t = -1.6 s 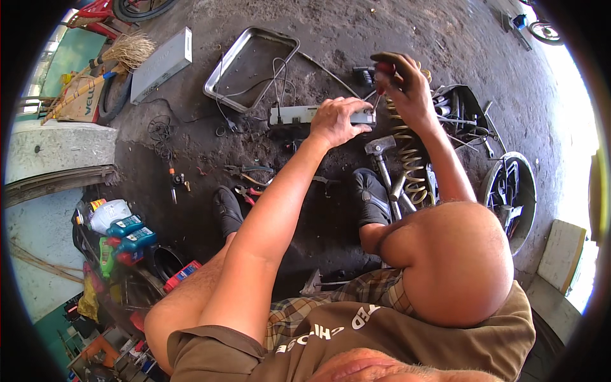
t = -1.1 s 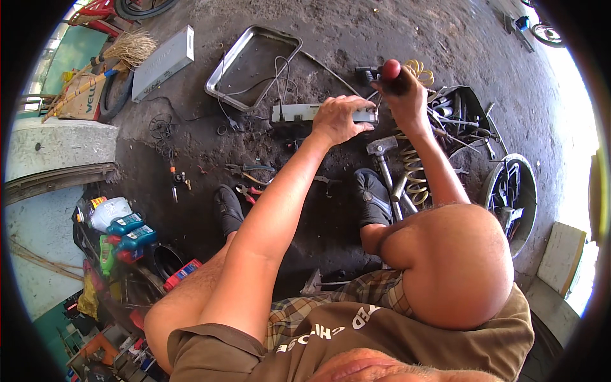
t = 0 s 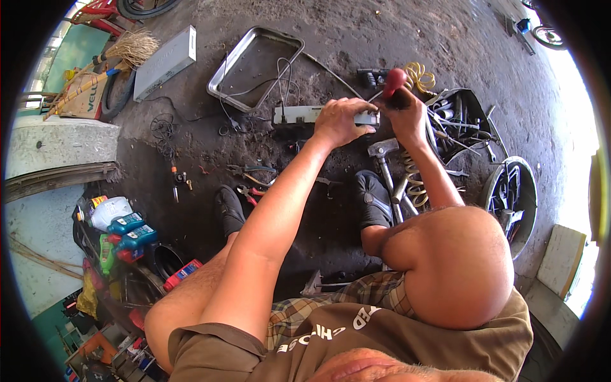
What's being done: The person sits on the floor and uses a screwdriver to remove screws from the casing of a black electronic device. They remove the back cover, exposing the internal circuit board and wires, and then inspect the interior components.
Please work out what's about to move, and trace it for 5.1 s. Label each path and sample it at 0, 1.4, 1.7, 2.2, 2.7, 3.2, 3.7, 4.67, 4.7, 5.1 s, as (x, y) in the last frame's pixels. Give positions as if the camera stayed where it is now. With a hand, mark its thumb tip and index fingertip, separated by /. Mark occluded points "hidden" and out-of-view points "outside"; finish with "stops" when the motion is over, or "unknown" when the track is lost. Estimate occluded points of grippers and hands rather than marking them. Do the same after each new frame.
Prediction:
red-handled screwdriver: (391, 86) (395, 83) (382, 84) (381, 80) (361, 83) (386, 105) (384, 107) stops
left hand: (372, 129)/(373, 110) (372, 130)/(374, 109) (371, 130)/(372, 109) (372, 131)/(372, 110) (377, 118)/(368, 106) (379, 115)/(376, 108) (378, 115)/(378, 107) (377, 112)/(376, 98) (377, 112)/(376, 98) (378, 100)/(369, 95)
right hand: (379, 101)/(386, 92) (379, 102)/(384, 89) (376, 103)/(380, 89) (376, 102)/(379, 91) (383, 100)/(383, 87) (378, 127)/(380, 113) (374, 129)/(376, 115) stops

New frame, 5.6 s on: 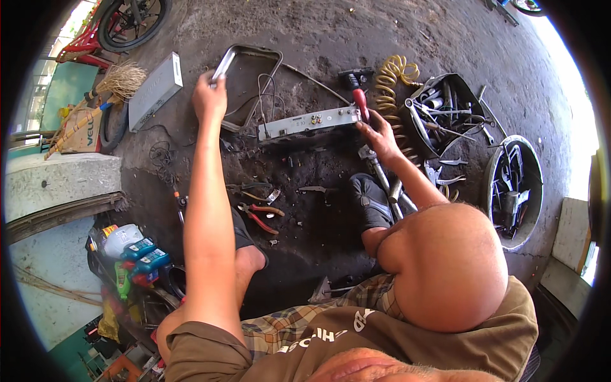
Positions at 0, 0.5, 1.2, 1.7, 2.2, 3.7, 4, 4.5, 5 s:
red-handled screwdriver: (362, 105) (364, 98) (353, 81) (377, 64) (384, 67) (339, 92) (337, 99) (345, 104) (354, 103)
electronic device chassis with circuit boards: (311, 125) (306, 120) (301, 114) (296, 107) stops
black metal device cover: (313, 138) (313, 133) (311, 125) (309, 122) (320, 78) (256, 130) (255, 132) (263, 122) (277, 124)
left hand: (222, 76)/(214, 75) (270, 130)/(261, 119) (260, 116)/(256, 118) (244, 116)/(237, 96) (286, 116)/(287, 83) (187, 133)/(204, 123) (185, 130)/(203, 117) (207, 157)/(206, 121) (229, 179)/(219, 131)
right hand: (356, 125)/(358, 114) (360, 115)/(362, 108) (346, 91)/(358, 85) (377, 74)/(366, 84) (390, 77)/(384, 85) (339, 108)/(332, 102) (339, 114)/(334, 105) (338, 121)/(336, 110) (343, 124)/(342, 120)

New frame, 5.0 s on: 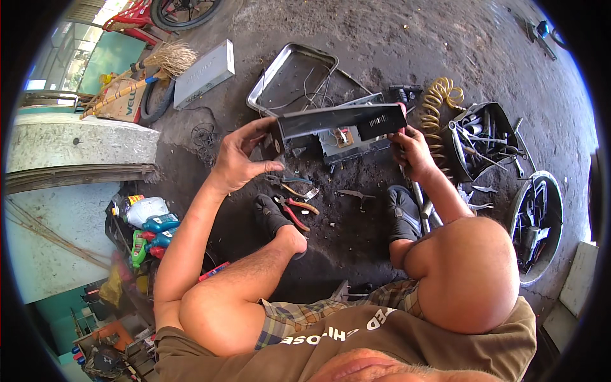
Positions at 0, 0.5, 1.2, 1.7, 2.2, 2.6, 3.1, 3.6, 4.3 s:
red-handled screwdriver: (403, 117) (399, 123) (378, 132) (389, 127) (398, 149) (393, 126) (391, 125) (386, 125) (399, 141)
black metal device cover: (332, 124) (330, 136) (341, 133) (343, 126) (340, 135) (330, 164) (323, 133) (312, 140) (337, 148)
left hand: (280, 167)/(278, 120) (267, 147)/(284, 136) (318, 142)/(331, 122) (317, 157)/(325, 110) (280, 150)/(290, 123) (275, 145)/(268, 156) (244, 115)/(270, 115) (238, 120)/(278, 121) (258, 141)/(276, 149)
right hand: (391, 135)/(390, 131) (391, 128)/(381, 124) (371, 138)/(365, 137) (380, 133)/(375, 133) (396, 126)/(386, 125) (385, 131)/(376, 134) (377, 139)/(374, 133) (368, 137)/(371, 132) (388, 146)/(384, 148)

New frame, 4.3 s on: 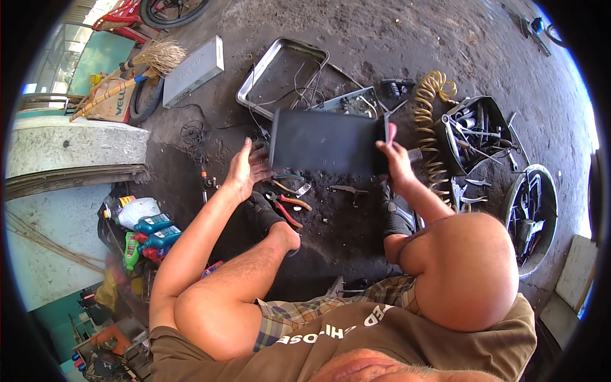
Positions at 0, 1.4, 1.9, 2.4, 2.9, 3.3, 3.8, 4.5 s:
red-handled screwdriver: (391, 135) (366, 134) (352, 147) (358, 118) (374, 114) stops
electronic device chassis with circuit boards: (348, 105) (343, 122) (322, 131) (312, 148) (305, 127) (304, 121) (297, 114) (299, 112)
black metal device cover: (328, 142) (400, 75) stops
left hand: (248, 138)/(266, 145) (273, 158)/(280, 164) (261, 138)/(283, 155) (264, 142)/(279, 149) (257, 139)/(272, 143) (255, 144)/(265, 146) (262, 151)/(263, 135) (247, 142)/(260, 142)
right hand: (380, 140)/(377, 142) (378, 138)/(375, 132) (357, 163)/(361, 147) (355, 135)/(357, 126) (367, 112)/(366, 125) (361, 119)/(367, 126) (358, 118)/(366, 125) (361, 121)/(366, 120)

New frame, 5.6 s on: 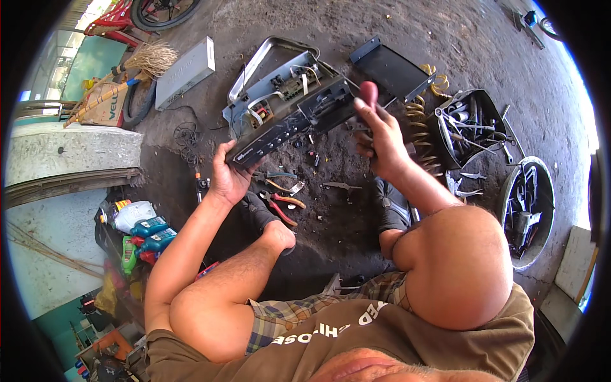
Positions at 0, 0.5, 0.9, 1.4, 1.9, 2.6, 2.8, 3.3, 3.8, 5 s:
red-handled screwdriver: (368, 100) (368, 113) (357, 113) (345, 117) (352, 130) (368, 122) (369, 121) (376, 122) (381, 121) (389, 117)
electronic device chassis with circuit boards: (289, 109) (285, 105) (288, 107) (289, 109) (282, 109) (290, 122) (292, 121) (299, 121) (302, 118) (303, 118)
left hand: (227, 140)/(247, 140) (231, 142)/(245, 142) (234, 143)/(253, 141) (235, 141)/(254, 140) (242, 148)/(254, 144) (245, 165)/(250, 138) (245, 164)/(250, 135) (251, 165)/(255, 126) (250, 165)/(252, 121) (247, 167)/(248, 123)
right hand: (358, 104)/(362, 109) (350, 132)/(357, 133) (342, 133)/(348, 133) (332, 138)/(331, 119) (338, 146)/(334, 138) (359, 127)/(353, 127) (359, 127)/(354, 127) (363, 128)/(359, 123) (366, 128)/(362, 120) (370, 125)/(367, 118)

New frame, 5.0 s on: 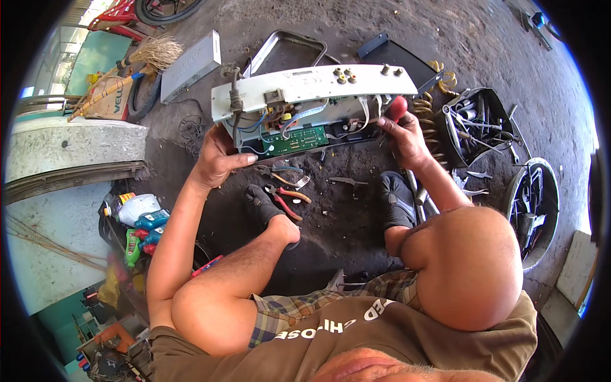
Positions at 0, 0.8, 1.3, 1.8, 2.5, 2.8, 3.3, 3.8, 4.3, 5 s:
red-handled screwdriver: (397, 113) (401, 113) (401, 107) (400, 110) (400, 110) (400, 111) (393, 115) (400, 122) (399, 125) (401, 118)
electronic device chassis with circuit boards: (310, 112) (312, 113) (310, 102) (310, 106) (312, 109) (313, 112) (317, 122) (326, 130) stops
left hand: (252, 160)/(254, 116) (250, 159)/(253, 124) (250, 151)/(253, 102) (253, 154)/(254, 101) (259, 155)/(261, 103) (261, 147)/(262, 101) (264, 141)/(266, 108) (265, 119)/(253, 120) (274, 119)/(269, 113) (256, 120)/(257, 118)
right hand: (378, 121)/(375, 113) (383, 119)/(381, 112) (386, 113)/(379, 104) (389, 114)/(378, 108) (387, 115)/(378, 110) (387, 117)/(379, 112) (385, 122)/(376, 119) (385, 128)/(382, 129) (379, 131)/(377, 129) (382, 124)/(380, 122)

